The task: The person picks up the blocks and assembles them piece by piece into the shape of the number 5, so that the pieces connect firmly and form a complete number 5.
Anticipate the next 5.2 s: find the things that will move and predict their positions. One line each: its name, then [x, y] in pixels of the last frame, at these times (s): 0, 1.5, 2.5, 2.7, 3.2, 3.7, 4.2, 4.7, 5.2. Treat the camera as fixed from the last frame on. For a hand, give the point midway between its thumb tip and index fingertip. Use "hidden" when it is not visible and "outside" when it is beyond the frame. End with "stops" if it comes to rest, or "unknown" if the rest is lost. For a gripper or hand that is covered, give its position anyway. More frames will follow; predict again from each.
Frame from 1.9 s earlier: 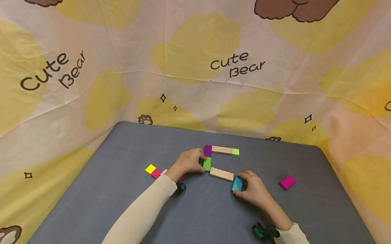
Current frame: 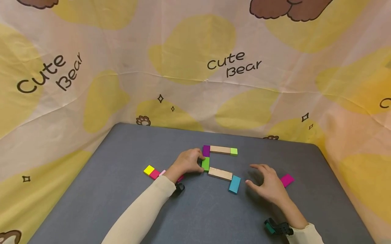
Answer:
magenta rectangular block: [287, 180] [287, 180] [273, 177] [268, 177] [250, 182] [237, 190] [230, 196] [229, 198] [229, 200]
right hand: [247, 174] [283, 179] [269, 177] [263, 177] [246, 183] [233, 191] [226, 197] [224, 198] [224, 200]

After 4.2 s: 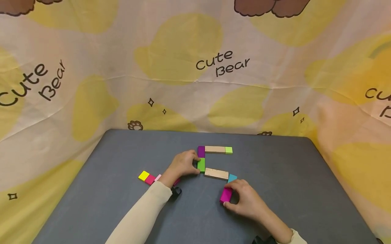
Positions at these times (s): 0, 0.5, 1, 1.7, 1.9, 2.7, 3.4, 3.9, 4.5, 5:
light pink rectangular block: [158, 178] [158, 178] [158, 178] [158, 178] [158, 178] [158, 178] [158, 178] [164, 183] [166, 185] [186, 196]
left hand: [198, 166] [198, 166] [198, 166] [198, 168] [198, 167] [177, 175] [160, 182] [159, 184] [163, 187] [183, 197]

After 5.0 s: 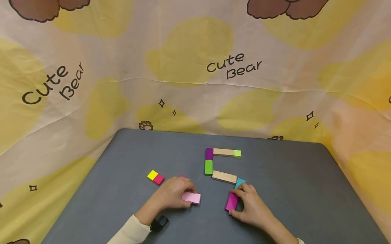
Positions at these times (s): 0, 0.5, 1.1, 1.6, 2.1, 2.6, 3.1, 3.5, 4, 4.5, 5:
light pink rectangular block: [192, 198] [208, 204] [215, 206] stops
small magenta square block: [183, 177] [183, 177] [183, 177] [183, 177] [183, 177] [183, 177] [183, 177] [183, 177] [181, 180] [189, 188] [197, 195]
left hand: [189, 198] [206, 204] [212, 207] [215, 208] [215, 208] [215, 206] [195, 182] [181, 179] [180, 182] [186, 189] [196, 198]

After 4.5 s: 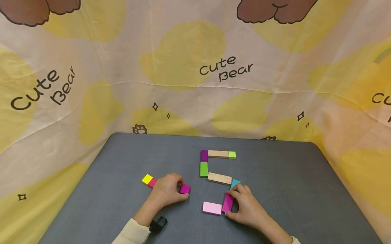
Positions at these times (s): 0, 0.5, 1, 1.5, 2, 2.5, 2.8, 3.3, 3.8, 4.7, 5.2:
small magenta square block: [185, 190] [194, 197] [198, 199] stops
small red square block: [153, 183] [153, 183] [153, 183] [153, 183] [153, 183] [153, 183] [153, 183] [153, 183] [153, 183] [163, 186] [185, 193]
left hand: [183, 192] [193, 200] [196, 201] [198, 203] [198, 201] [189, 193] [179, 191] [163, 187] [153, 183] [163, 187] [184, 193]

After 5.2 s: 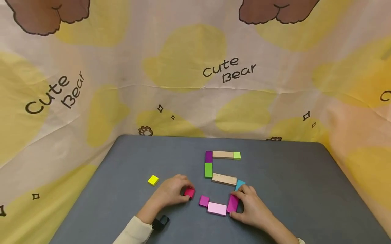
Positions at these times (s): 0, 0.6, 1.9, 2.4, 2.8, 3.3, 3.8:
small yellow square block: [153, 180] [153, 180] [153, 180] [153, 180] [153, 181] [166, 180] [185, 183]
left hand: [188, 193] [196, 195] [164, 178] [155, 183] [151, 183] [166, 181] [183, 186]

